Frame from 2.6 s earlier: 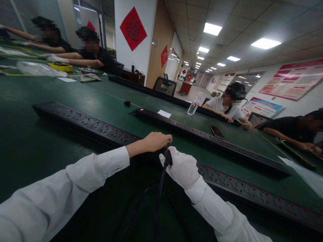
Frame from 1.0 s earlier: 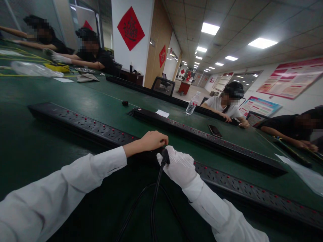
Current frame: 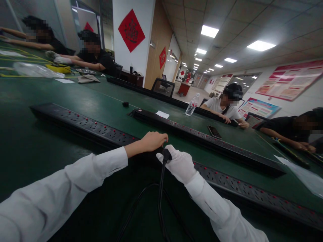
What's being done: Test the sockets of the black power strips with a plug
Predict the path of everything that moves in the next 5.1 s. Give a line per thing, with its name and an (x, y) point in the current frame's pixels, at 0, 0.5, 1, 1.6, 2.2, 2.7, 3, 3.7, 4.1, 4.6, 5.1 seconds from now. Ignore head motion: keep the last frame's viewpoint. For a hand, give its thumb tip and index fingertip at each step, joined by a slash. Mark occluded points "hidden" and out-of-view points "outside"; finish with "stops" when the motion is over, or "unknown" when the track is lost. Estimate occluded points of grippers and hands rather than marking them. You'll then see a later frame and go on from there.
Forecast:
black plug with cable: (166, 155) (169, 153) (168, 151) (164, 141) (156, 150) stops
long black power strip: (152, 157) (154, 155) (150, 156) (139, 154) stops
left hand: (166, 140)/(167, 140) (157, 136)/(158, 137) (155, 139)/(157, 137) (153, 137)/(155, 139) (154, 135)/(158, 136) (155, 136)/(158, 137) (155, 137)/(157, 138) (153, 138)/(156, 140) (154, 141)/(156, 141) (154, 140)/(155, 142) (154, 134)/(156, 135)
right hand: (161, 153)/(168, 153) (162, 153)/(168, 153) (160, 151)/(166, 151) (157, 139)/(162, 145) (150, 147)/(160, 145) (148, 150)/(155, 148) (148, 150)/(155, 147) (149, 149)/(155, 146) stops

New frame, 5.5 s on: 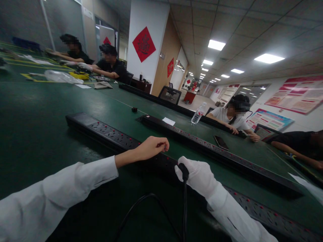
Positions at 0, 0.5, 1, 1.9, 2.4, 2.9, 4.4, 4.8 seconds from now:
black plug with cable: (184, 171) (202, 174) (195, 169) (184, 175) stops
long black power strip: (167, 167) (184, 174) (179, 173) (170, 171) stops
left hand: (165, 146)/(168, 150) (169, 151)/(171, 154) (179, 156)/(182, 160) (181, 152)/(182, 155) (178, 158)/(178, 159) (179, 157)/(180, 161) (180, 152)/(179, 158) (180, 153)/(181, 155)
right hand: (180, 167)/(182, 168) (194, 169)/(195, 173) (187, 165)/(188, 170) (179, 167)/(185, 169) stops

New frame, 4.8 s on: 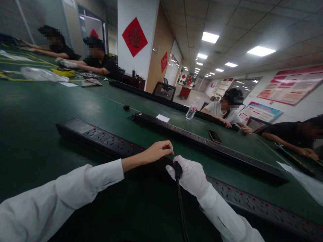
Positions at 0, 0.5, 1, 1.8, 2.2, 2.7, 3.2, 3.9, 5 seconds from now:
black plug with cable: (177, 169) (177, 169) (178, 169) (178, 168) (179, 168) (178, 169) (178, 169) (169, 160) (166, 163)
left hand: (172, 150)/(173, 152) (172, 152)/(174, 151) (173, 153)/(174, 152) (172, 153)/(173, 153) (173, 153)/(173, 153) (173, 152)/(174, 153) (170, 151)/(171, 152) (167, 145)/(167, 146) (168, 149)/(166, 148)
right hand: (171, 165)/(178, 167) (171, 165)/(178, 166) (171, 166)/(178, 167) (171, 166)/(177, 167) (171, 166)/(178, 167) (171, 166)/(178, 167) (171, 166)/(177, 165) (162, 156)/(169, 156) (160, 161)/(166, 159)

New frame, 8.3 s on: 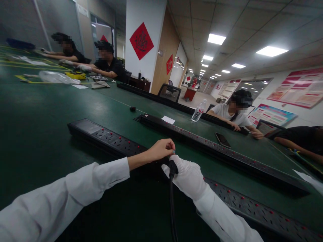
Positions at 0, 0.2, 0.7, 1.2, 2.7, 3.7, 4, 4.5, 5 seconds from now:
black plug with cable: (173, 168) (172, 168) (172, 169) (172, 168) (172, 168) (172, 168) (173, 168) (174, 166) (163, 157)
left hand: (174, 152)/(174, 150) (174, 152)/(173, 150) (175, 153)/(172, 150) (173, 153)/(171, 150) (171, 152)/(170, 150) (170, 152)/(169, 150) (161, 151)/(161, 148) (159, 151)/(158, 147) (158, 145)/(156, 144)
right hand: (167, 166)/(172, 164) (167, 166)/(172, 164) (167, 165)/(171, 163) (167, 166)/(171, 164) (167, 165)/(171, 164) (167, 166)/(171, 164) (167, 166)/(173, 167) (166, 165)/(172, 164) (156, 155)/(163, 153)

